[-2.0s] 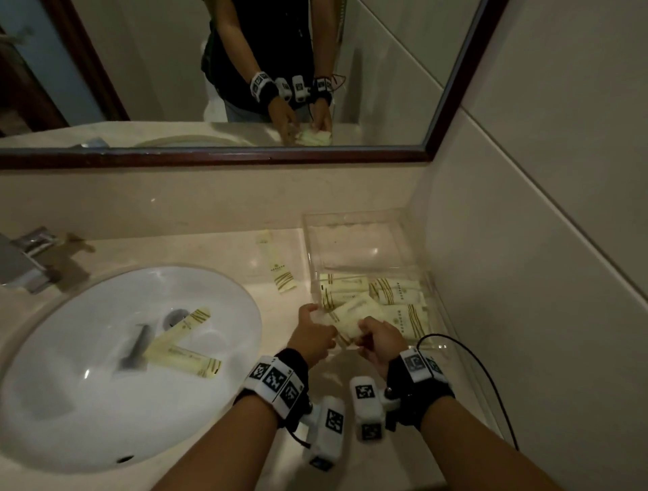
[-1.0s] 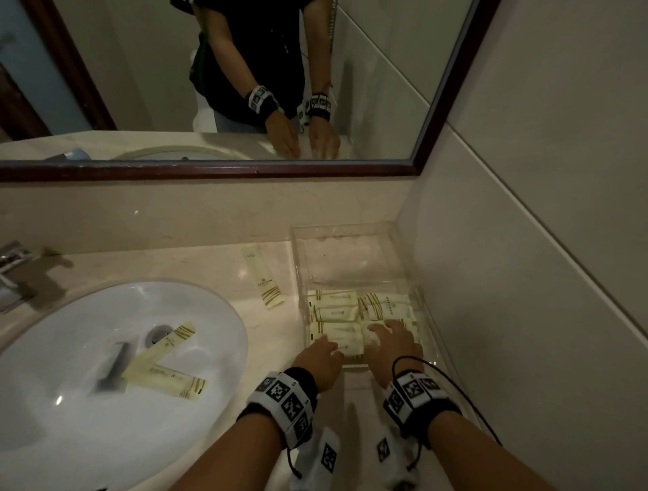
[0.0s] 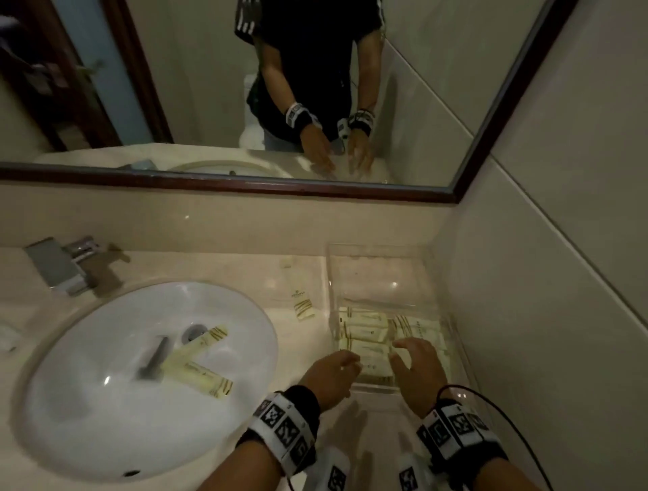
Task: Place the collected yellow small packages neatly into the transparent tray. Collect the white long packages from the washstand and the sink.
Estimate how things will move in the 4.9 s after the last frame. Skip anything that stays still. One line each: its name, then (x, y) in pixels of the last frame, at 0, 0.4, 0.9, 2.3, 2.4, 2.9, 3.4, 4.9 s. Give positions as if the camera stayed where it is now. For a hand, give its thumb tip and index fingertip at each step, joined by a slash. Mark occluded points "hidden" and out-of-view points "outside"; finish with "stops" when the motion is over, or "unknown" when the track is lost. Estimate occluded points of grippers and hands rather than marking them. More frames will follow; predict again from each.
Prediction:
long yellow package: (197, 378) (197, 378) (197, 378) hidden hidden hidden hidden (178, 371)
pair of long white packages: hidden outside outside outside outside outside outside (81, 386)
left hand: (357, 361)/(358, 359) (240, 364)/(249, 366) (69, 420)/(86, 419) outside outside outside outside (75, 371)/(84, 383)
right hand: (388, 352)/(388, 345) (275, 356)/(274, 364) (162, 409)/(158, 421) outside outside outside/(2, 348) outside (203, 385)/(224, 369)

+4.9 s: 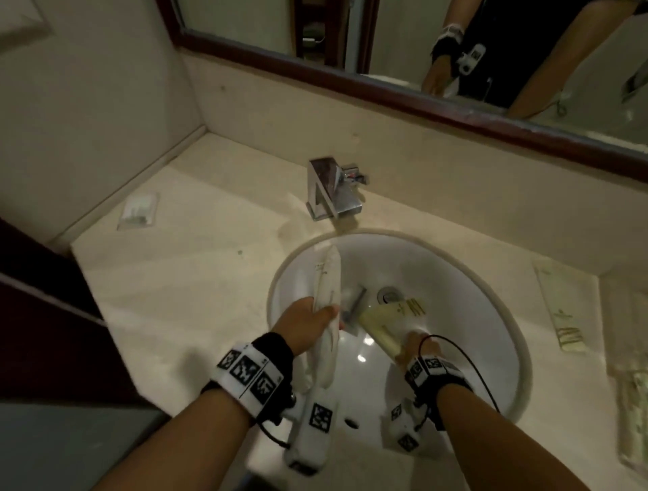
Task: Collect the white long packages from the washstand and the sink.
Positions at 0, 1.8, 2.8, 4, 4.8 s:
long yellow package: (385, 334) (564, 302) (560, 305) (560, 305) (575, 296)
long yellow package: (397, 312) (397, 312) (418, 317) (552, 300) (565, 300)
long yellow package: (559, 307) (559, 307) (559, 307) (559, 307) (561, 293)
pair of long white packages: (325, 316) (377, 339) (301, 328) (392, 339) (361, 330)
left hand: (336, 304)/(342, 321) (397, 328)/(390, 325) (319, 325)/(313, 323) (415, 327)/(405, 323) (380, 327)/(373, 326)
right hand: (393, 355)/(409, 345) (569, 339)/(575, 337) (381, 298)/(379, 303) (557, 332)/(579, 301) (545, 337)/(557, 318)

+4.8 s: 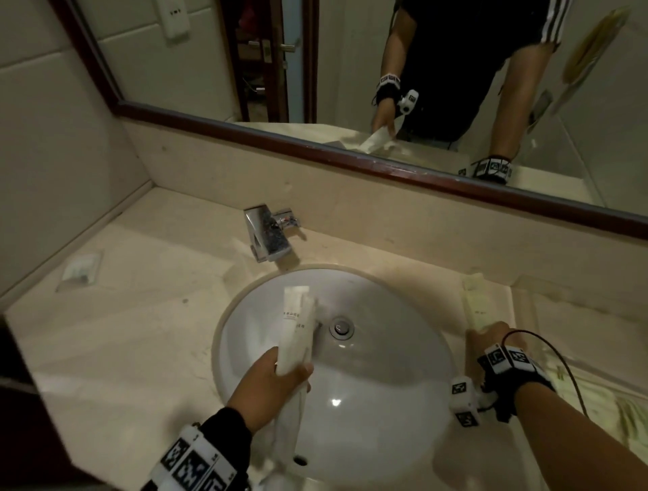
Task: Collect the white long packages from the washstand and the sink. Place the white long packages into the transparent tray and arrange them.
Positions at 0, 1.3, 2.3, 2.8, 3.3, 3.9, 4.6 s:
long yellow package: (480, 309) outside outside outside outside outside outside
long yellow package: (482, 312) outside outside outside outside outside outside
long yellow package: (478, 306) outside outside outside outside outside outside
pair of long white packages: (294, 364) outside outside stops
left hand: (310, 360)/(305, 359) outside (612, 457)/(598, 420) (601, 449)/(612, 421) (576, 442)/(587, 412) (605, 457)/(601, 413) (579, 444)/(585, 425)
right hand: (469, 348)/(480, 328) outside outside outside outside outside outside

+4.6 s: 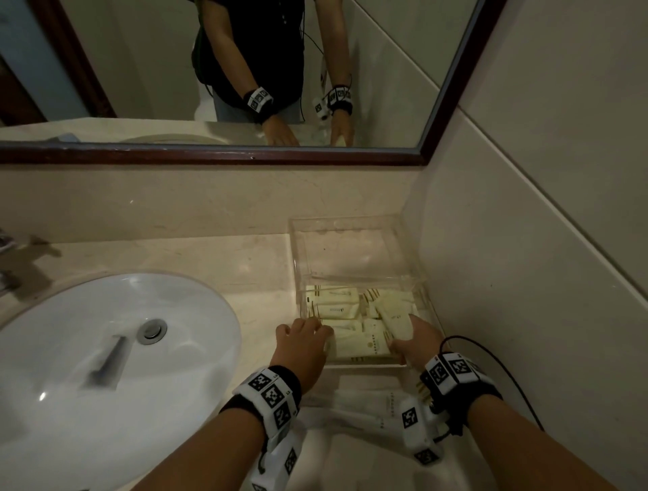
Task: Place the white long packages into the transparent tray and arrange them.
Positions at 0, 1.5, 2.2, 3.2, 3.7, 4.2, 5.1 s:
long yellow package: (400, 324) (416, 319) (364, 323) (362, 322) (354, 344) (361, 346) (357, 350)
long yellow package: (397, 321) (414, 316) (361, 320) (359, 318) (354, 337) (361, 334) (355, 332)
left hand: (323, 341)/(332, 324) (327, 324)/(321, 312) (324, 329)/(322, 312) (315, 329)/(310, 331) (313, 334)/(310, 328) (317, 332)/(320, 328) (319, 330)/(327, 327)
right hand: (390, 342)/(396, 327) (400, 336)/(409, 327) (370, 330)/(366, 323) (384, 315)/(377, 312) (370, 340)/(360, 337) (378, 339)/(370, 333) (366, 344)/(364, 328)

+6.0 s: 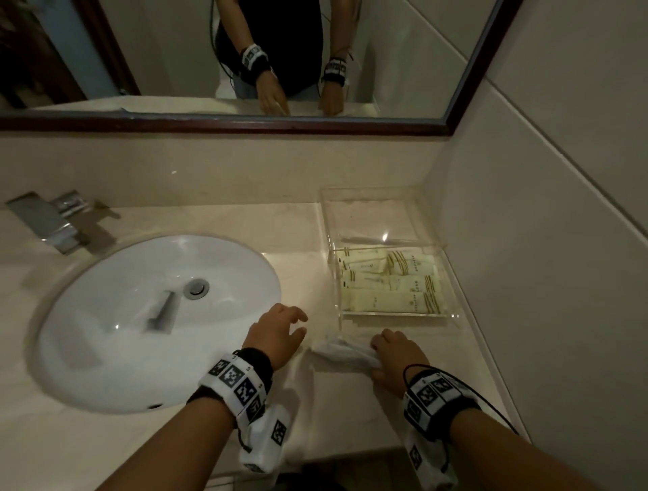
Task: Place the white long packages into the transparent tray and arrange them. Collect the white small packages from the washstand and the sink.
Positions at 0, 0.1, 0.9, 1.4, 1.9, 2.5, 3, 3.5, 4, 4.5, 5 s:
pair of long white packages: (359, 353) (359, 353) (402, 266) (391, 268) (386, 275) stops
left hand: (305, 323)/(307, 315) (305, 326)/(307, 317) (354, 273)/(352, 256) (355, 284)/(356, 273) (350, 285)/(358, 268) (364, 288)/(354, 256) (353, 283)/(347, 252) (180, 324)/(191, 309) outside outside outside
right hand: (368, 368)/(372, 344) (371, 367)/(373, 346) (403, 271)/(394, 255) (400, 278)/(400, 260) (418, 269)/(413, 266) (410, 285)/(415, 260) (413, 280)/(415, 260) (266, 327)/(258, 331) (144, 344)/(141, 349) (141, 321)/(166, 305) (130, 317)/(174, 291)

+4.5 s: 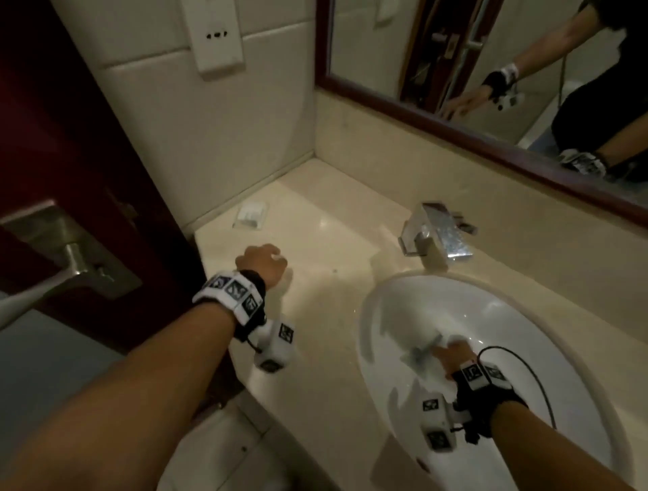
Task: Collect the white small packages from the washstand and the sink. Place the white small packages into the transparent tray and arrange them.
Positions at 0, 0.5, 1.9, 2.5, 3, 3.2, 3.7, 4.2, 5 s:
small white square package: (250, 215) (255, 213) outside outside outside outside outside outside outside
frosted white packet with dark item: (423, 353) hidden outside outside outside outside outside outside outside
left hand: (287, 261)/(280, 255) (257, 225)/(243, 209) outside outside outside outside outside outside outside
right hand: (429, 356)/(445, 352) (397, 330)/(434, 331) outside outside outside outside outside outside outside

